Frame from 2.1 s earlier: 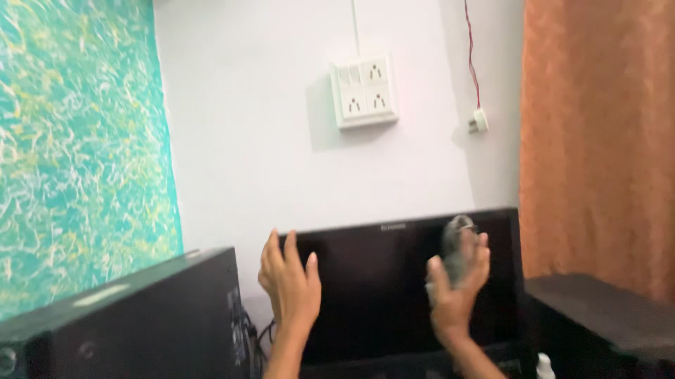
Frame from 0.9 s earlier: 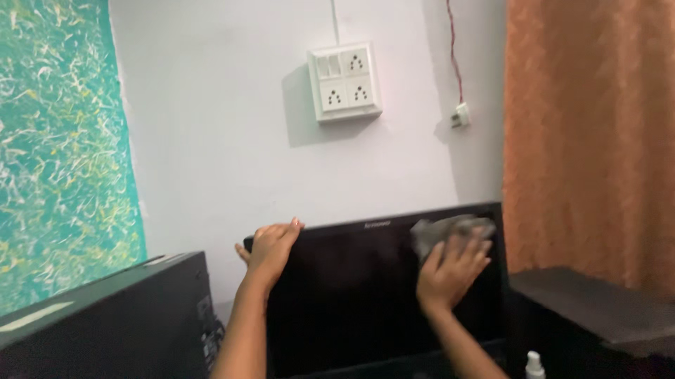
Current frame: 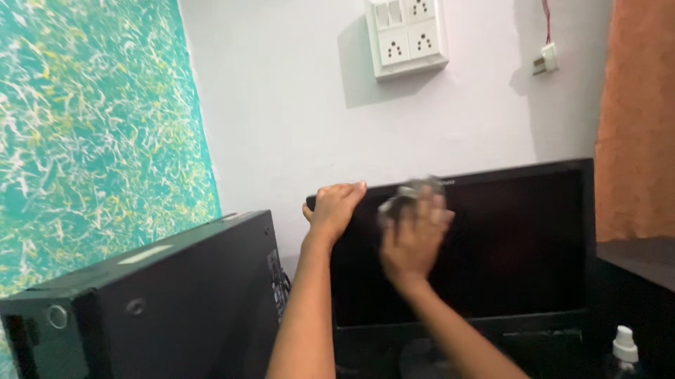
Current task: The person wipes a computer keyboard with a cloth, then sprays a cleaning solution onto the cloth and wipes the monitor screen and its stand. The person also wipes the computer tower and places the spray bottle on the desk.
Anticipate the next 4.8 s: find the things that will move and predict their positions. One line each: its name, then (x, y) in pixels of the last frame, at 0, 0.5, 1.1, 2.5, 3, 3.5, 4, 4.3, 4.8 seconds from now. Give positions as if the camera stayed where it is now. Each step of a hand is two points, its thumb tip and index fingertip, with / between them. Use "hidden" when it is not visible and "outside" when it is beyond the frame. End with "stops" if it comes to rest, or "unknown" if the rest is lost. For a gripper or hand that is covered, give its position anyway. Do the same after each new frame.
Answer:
grey cleaning cloth: (411, 204) (358, 325) (358, 319) (417, 189) (553, 164) (521, 236) (555, 276) (405, 249) (578, 267)
left hand: (366, 186)/(363, 188) (372, 194)/(367, 192) (390, 219)/(365, 189) (385, 192)/(365, 188) (395, 191)/(375, 184) (503, 190)/(462, 172) (532, 193)/(481, 171) (535, 196)/(487, 172) (525, 202)/(480, 172)
right hand: (390, 224)/(403, 199) (381, 345)/(357, 324) (381, 348)/(360, 334) (386, 181)/(394, 183) (552, 143)/(558, 142) (480, 232)/(515, 220) (523, 274)/(565, 262) (426, 272)/(435, 243) (552, 259)/(588, 249)

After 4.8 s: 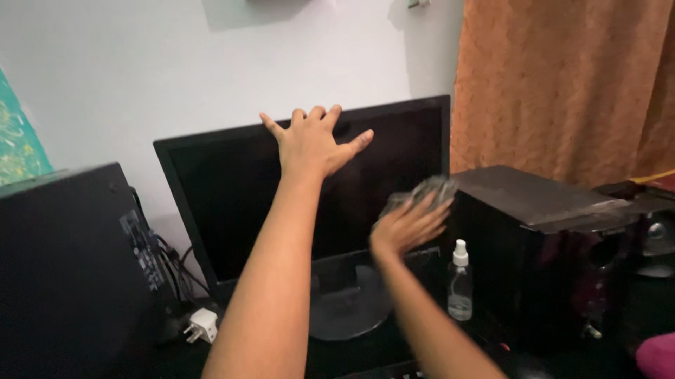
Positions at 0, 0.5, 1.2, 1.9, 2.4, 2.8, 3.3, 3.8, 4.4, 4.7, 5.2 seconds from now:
grey cleaning cloth: (424, 198) (448, 143) (334, 274) (260, 123) (239, 287) (264, 164) (341, 123) (440, 160) (343, 238) (261, 208) (355, 142)
left hand: (371, 137)/(334, 108) (368, 141)/(335, 104) (361, 147)/(328, 116) (178, 189)/(182, 182) (176, 202)/(179, 195) (180, 201)/(178, 194) (182, 201)/(187, 205) (188, 195)/(193, 204) (185, 199)/(179, 196) stops
right hand: (404, 193)/(433, 181) (436, 152)/(458, 130) (354, 241)/(387, 239) (244, 117)/(235, 93) (239, 320)/(218, 310) (269, 196)/(252, 182) (294, 111)/(307, 107) (409, 171)/(438, 149) (301, 255)/(329, 232) (267, 238)/(252, 222) (321, 150)/(350, 126)

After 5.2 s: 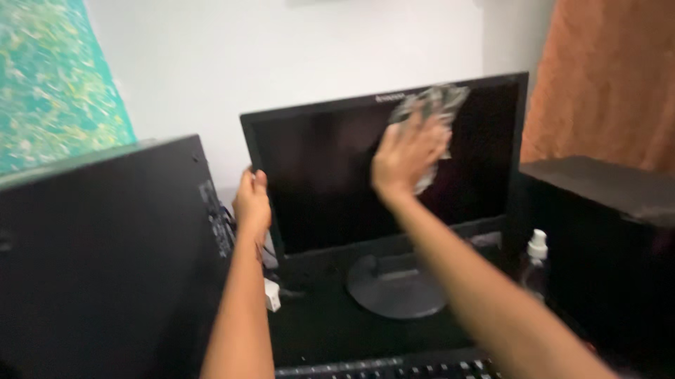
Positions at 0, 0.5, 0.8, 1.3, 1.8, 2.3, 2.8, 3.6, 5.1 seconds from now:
grey cleaning cloth: (430, 121) (293, 235) (364, 232) (504, 151) (517, 88) (381, 283) (371, 276) (441, 269) (389, 294)
left hand: (261, 175)/(256, 170) (253, 175)/(250, 169) (254, 173)/(251, 166) (253, 177)/(251, 170) (261, 147)/(248, 126) (328, 216)/(331, 180) (339, 281)/(340, 263) (376, 285)/(358, 271) (340, 259)/(338, 266)
right hand: (394, 128)/(426, 104) (306, 264)/(290, 245) (388, 258)/(364, 246) (503, 129)/(507, 125) (491, 106)/(516, 75) (369, 294)/(363, 262) (344, 285)/(349, 273) (432, 271)/(434, 275) (399, 304)/(378, 292)

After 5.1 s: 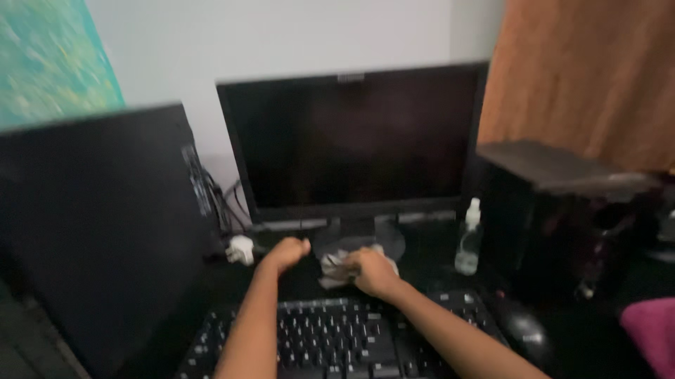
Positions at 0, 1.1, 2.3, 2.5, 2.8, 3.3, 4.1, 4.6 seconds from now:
grey cleaning cloth: (348, 267) (419, 119) (347, 183) (375, 146) (411, 47) (420, 66) (441, 42) (303, 81)
left hand: (311, 238)/(310, 245) (325, 109)/(317, 75) (334, 96)/(320, 84) (330, 97)/(318, 83) (334, 101)/(318, 78) (326, 65)/(313, 86) (273, 51)/(266, 59) (252, 97)/(248, 112)
right hand: (357, 277)/(339, 266) (393, 129)/(414, 105) (351, 197)/(344, 181) (391, 162)/(377, 143) (410, 63)/(404, 42) (403, 54)/(414, 61) (447, 30)/(442, 43) (270, 59)/(275, 71)

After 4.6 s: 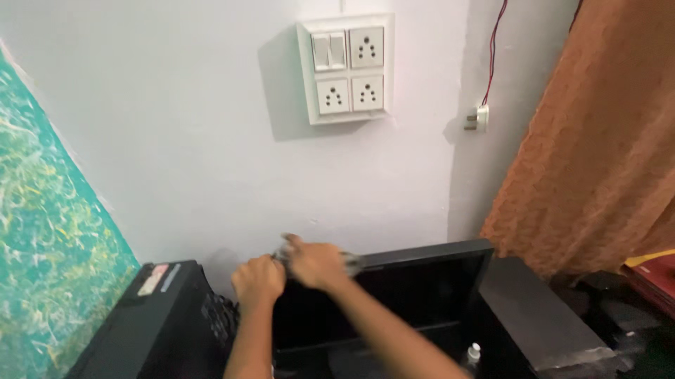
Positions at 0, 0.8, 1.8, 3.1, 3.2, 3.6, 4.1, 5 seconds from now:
grey cleaning cloth: (322, 260) (412, 241) (375, 252) (340, 262) (365, 256) (360, 242) (288, 338) (307, 317)
left hand: (273, 265)/(268, 272) (258, 266)/(258, 272) (254, 269)/(253, 277) (262, 258)/(258, 265) (263, 257)/(258, 265) (265, 256)/(275, 261) (264, 264)/(273, 276) (248, 277)/(260, 277)
right hand: (293, 247)/(293, 240) (371, 242)/(383, 245) (351, 255)/(355, 256) (321, 271)/(318, 257) (365, 259)/(365, 244) (360, 272)/(357, 254) (289, 370)/(278, 354) (306, 344)/(281, 336)

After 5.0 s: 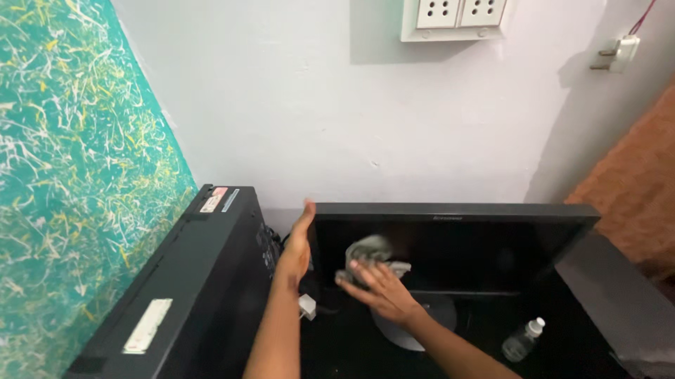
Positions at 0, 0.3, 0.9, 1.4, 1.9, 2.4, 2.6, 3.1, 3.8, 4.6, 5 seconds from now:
grey cleaning cloth: (370, 261) (351, 270) (428, 280) (536, 345) (492, 295) (473, 255) (416, 248) (504, 232) (455, 249) (386, 281) (362, 292)
left hand: (312, 212)/(322, 214) (311, 251)/(313, 246) (352, 294)/(339, 270) (429, 375)/(420, 348) (400, 299)/(399, 270) (414, 236)/(409, 204) (423, 227)/(411, 202) (420, 215)/(404, 191) (376, 213)/(360, 185) (381, 220)/(357, 189) (384, 219)/(360, 185)
right hand: (367, 288)/(343, 276) (347, 295)/(335, 278) (409, 301)/(402, 283) (517, 357)/(509, 343) (519, 294)/(515, 280) (454, 257)/(496, 247) (384, 255)/(406, 233) (497, 232)/(503, 213) (436, 252)/(445, 237) (371, 306)/(358, 293) (348, 309)/(336, 292)

